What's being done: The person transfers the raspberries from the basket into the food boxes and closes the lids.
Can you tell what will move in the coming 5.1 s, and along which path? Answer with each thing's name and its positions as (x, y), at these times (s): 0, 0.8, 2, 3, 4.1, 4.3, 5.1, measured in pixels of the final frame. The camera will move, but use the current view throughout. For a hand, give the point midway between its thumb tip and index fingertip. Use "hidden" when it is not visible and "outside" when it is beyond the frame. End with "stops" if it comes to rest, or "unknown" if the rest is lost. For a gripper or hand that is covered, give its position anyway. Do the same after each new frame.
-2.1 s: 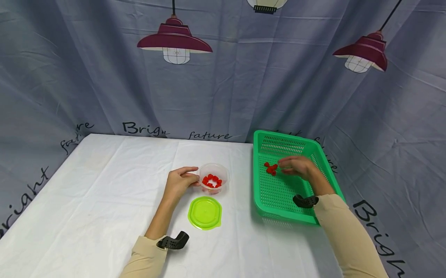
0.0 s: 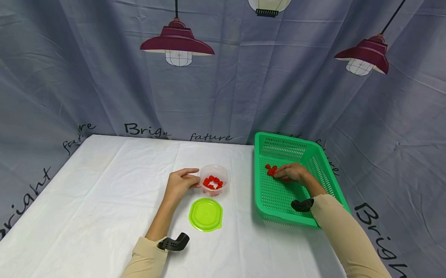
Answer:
red raspberry: (274, 176) (274, 176) (264, 157) (221, 167) (211, 177) stops
right hand: (280, 175) (280, 177) (270, 158) (226, 167) (218, 174) stops

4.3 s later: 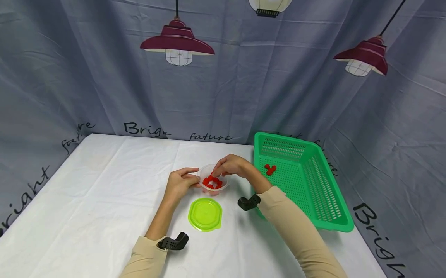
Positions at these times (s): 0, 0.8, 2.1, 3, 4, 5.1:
right hand: (218, 174) (218, 174) (235, 154) (275, 156) (283, 160) (279, 166)

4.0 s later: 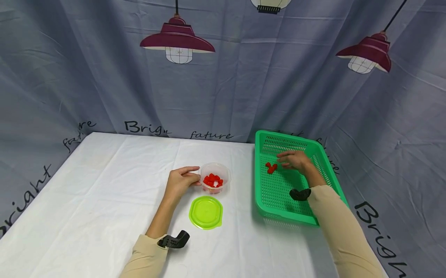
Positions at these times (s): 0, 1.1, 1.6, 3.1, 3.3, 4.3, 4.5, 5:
red raspberry: (275, 166) (274, 167) (274, 167) (275, 166) (276, 164) (260, 149) (250, 150) (225, 160)
right hand: (284, 158) (281, 165) (281, 166) (282, 166) (282, 165) (267, 150) (256, 151) (230, 161)

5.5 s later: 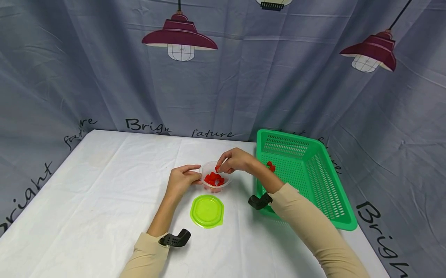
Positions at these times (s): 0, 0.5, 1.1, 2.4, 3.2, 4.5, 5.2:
right hand: (223, 169) (222, 173) (223, 174) (224, 172) (240, 152) (277, 151) (281, 161)

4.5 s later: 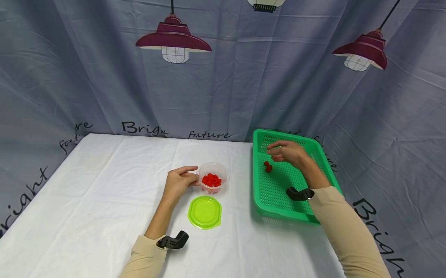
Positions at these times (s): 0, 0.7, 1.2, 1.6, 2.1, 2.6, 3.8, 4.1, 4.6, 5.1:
right hand: (273, 151) (277, 160) (277, 165) (275, 167) (275, 169) (275, 171) (274, 174) (275, 175) (276, 172) (275, 165)

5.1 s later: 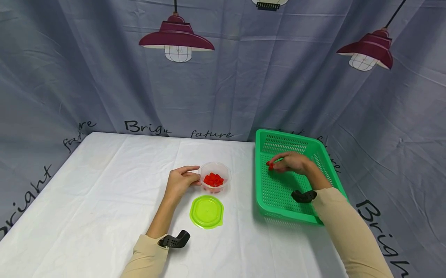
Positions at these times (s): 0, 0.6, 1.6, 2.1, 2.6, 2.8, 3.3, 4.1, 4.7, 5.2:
red raspberry: (270, 164) (260, 149) (219, 163) (215, 173) (214, 174) (214, 174) (214, 175) hidden hidden hidden
right hand: (277, 165) (266, 150) (225, 163) (222, 172) (222, 174) (221, 173) (222, 174) (231, 158) (265, 142) (278, 150)

